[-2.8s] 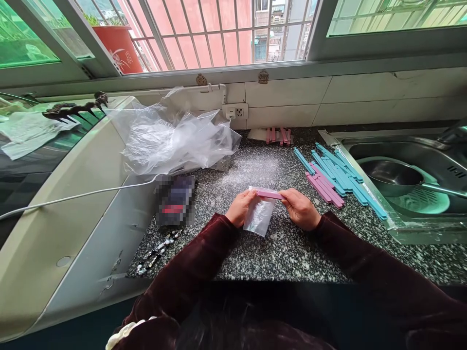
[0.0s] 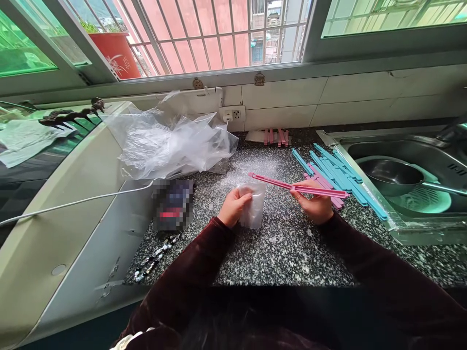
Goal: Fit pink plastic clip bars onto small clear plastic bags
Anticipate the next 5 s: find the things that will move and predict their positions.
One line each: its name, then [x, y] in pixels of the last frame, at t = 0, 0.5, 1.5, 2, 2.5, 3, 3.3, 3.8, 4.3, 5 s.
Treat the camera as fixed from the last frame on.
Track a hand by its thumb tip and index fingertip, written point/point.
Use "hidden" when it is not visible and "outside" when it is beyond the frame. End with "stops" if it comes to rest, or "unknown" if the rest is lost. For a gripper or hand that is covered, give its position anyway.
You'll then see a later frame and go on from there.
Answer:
pink plastic clip bar: [296, 188] [289, 193] [285, 195] [289, 195] [287, 196] [283, 200] [281, 200] [279, 198] [277, 201] [262, 202]
small folded clear plastic bag: [252, 206] [262, 212] [259, 217] [260, 216] [260, 216] [258, 210] [257, 210] [257, 208] [258, 210] [261, 215]
left hand: [255, 195]/[252, 190] [266, 204]/[265, 197] [267, 208]/[265, 201] [267, 204]/[265, 197] [266, 205]/[266, 197] [263, 198]/[262, 195] [260, 197]/[260, 196] [259, 196]/[258, 195] [261, 197]/[260, 197] [266, 203]/[265, 200]
right hand: [291, 190]/[291, 189] [284, 195]/[284, 194] [282, 197]/[282, 196] [283, 197]/[283, 196] [281, 198]/[281, 197] [277, 202]/[277, 201] [277, 203]/[277, 201] [281, 200]/[281, 199] [278, 204]/[279, 203] [277, 207]/[274, 198]

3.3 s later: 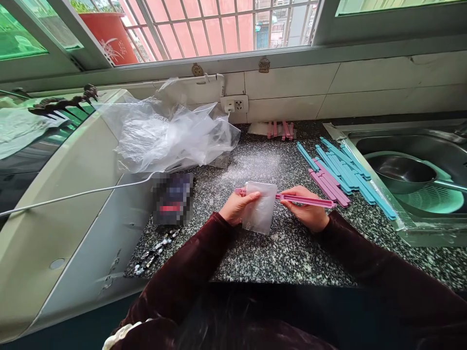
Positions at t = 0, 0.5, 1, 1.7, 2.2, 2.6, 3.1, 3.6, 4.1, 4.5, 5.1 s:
pink plastic clip bar: [285, 197] [282, 195] [280, 198] [264, 198] [265, 201] [265, 199] [267, 193] stops
left hand: [263, 194]/[262, 192] [261, 193]/[261, 191] [263, 194]/[263, 194] [268, 200]/[267, 197] [270, 201]/[267, 200] [269, 200]/[267, 200] [269, 199]/[267, 197] [261, 191]/[253, 192] [260, 193]/[254, 195] [268, 199]/[260, 201] [267, 197]/[260, 195]

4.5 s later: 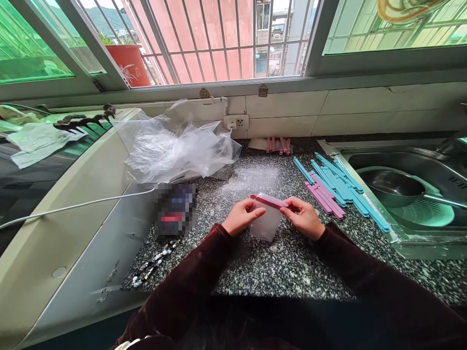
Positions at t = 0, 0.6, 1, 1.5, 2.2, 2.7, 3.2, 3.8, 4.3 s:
pink plastic clip bar: [268, 202] [266, 205] [261, 198] [260, 197] [261, 198] [270, 190] [271, 162] [278, 140] [276, 142]
small folded clear plastic bag: [266, 218] [264, 221] [259, 209] [259, 209] [258, 214] [261, 203] [261, 169] [267, 140] [262, 141]
left hand: [267, 210]/[260, 212] [267, 208]/[260, 206] [256, 198]/[254, 197] [255, 198]/[253, 196] [260, 203]/[257, 203] [254, 201]/[249, 193] unknown
right hand: [279, 207]/[281, 209] [278, 208]/[279, 208] [271, 213]/[274, 215] [273, 208]/[274, 205] [275, 205]/[277, 205] [278, 202]/[282, 204] [275, 173]/[279, 174] [276, 146]/[279, 148] [274, 150]/[278, 151]

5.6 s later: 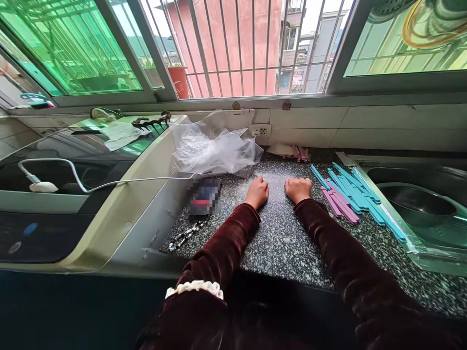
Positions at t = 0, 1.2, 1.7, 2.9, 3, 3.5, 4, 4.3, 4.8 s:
crinkled clear plastic bag: hidden [201, 157] [251, 188] [282, 191] [281, 189] [281, 199] [273, 203] [275, 204] [277, 207]
left hand: [267, 188]/[267, 189] [184, 155]/[184, 155] [239, 182]/[236, 192] [271, 228]/[271, 214] [269, 233]/[269, 217] [264, 221]/[262, 207] [258, 227]/[255, 210] [268, 219]/[265, 203] [282, 196]/[281, 188]
right hand: [286, 181]/[289, 184] [217, 159]/[219, 162] [273, 184]/[271, 186] [322, 166]/[327, 174] [322, 171]/[329, 180] [311, 167]/[312, 169] [290, 168]/[293, 169] [305, 170]/[304, 170] [315, 187]/[314, 187]

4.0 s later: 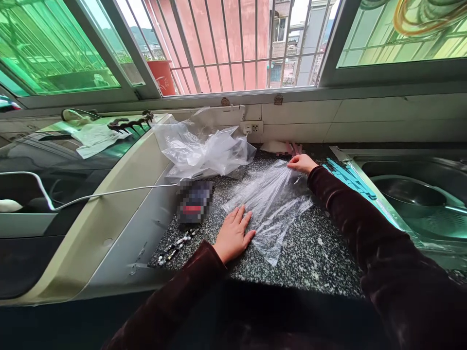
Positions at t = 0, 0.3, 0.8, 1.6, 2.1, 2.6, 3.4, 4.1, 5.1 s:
crinkled clear plastic bag: [269, 204] [271, 206] [273, 209] [278, 194] [270, 208] [270, 209] [277, 208] [278, 209] [278, 214]
left hand: [254, 231]/[250, 213] [264, 223]/[260, 206] [278, 197]/[277, 189] [272, 162]/[272, 163] [250, 195]/[250, 197] [246, 215]/[246, 214] [267, 204]/[267, 190] [269, 198]/[264, 184] [289, 247]/[289, 229]
right hand: [285, 166]/[288, 168] [300, 168]/[299, 168] [311, 186]/[310, 186] [316, 165]/[308, 161] [291, 217]/[291, 220] [288, 235]/[290, 234] [285, 217]/[285, 212] [294, 197]/[297, 195] [313, 211]/[313, 214]

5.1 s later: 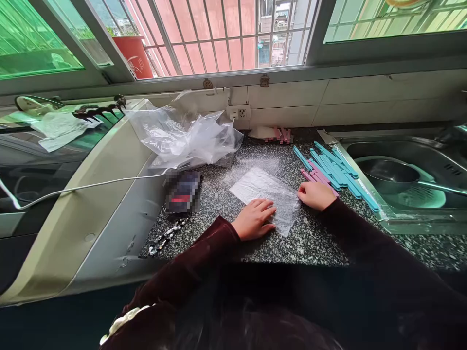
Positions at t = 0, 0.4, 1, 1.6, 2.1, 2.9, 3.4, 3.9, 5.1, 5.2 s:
crinkled clear plastic bag: [266, 198] [269, 228] [276, 230] [276, 223] [274, 204] [265, 183] [267, 186] [266, 198] [271, 200] [270, 200]
left hand: [276, 228]/[276, 212] [261, 284]/[269, 252] [255, 260]/[257, 233] [250, 214]/[252, 203] [253, 180]/[249, 176] [292, 209]/[292, 192] [281, 215]/[282, 202] [254, 187]/[255, 185] [260, 195]/[260, 187] [257, 189]/[256, 185]
right hand: [299, 193]/[300, 196] [308, 223]/[306, 223] [307, 228]/[307, 232] [281, 186]/[285, 188] [284, 168]/[286, 171] [273, 165]/[273, 166] [280, 170]/[281, 173] [283, 202]/[283, 201] [285, 199]/[293, 201] [287, 195]/[294, 197]

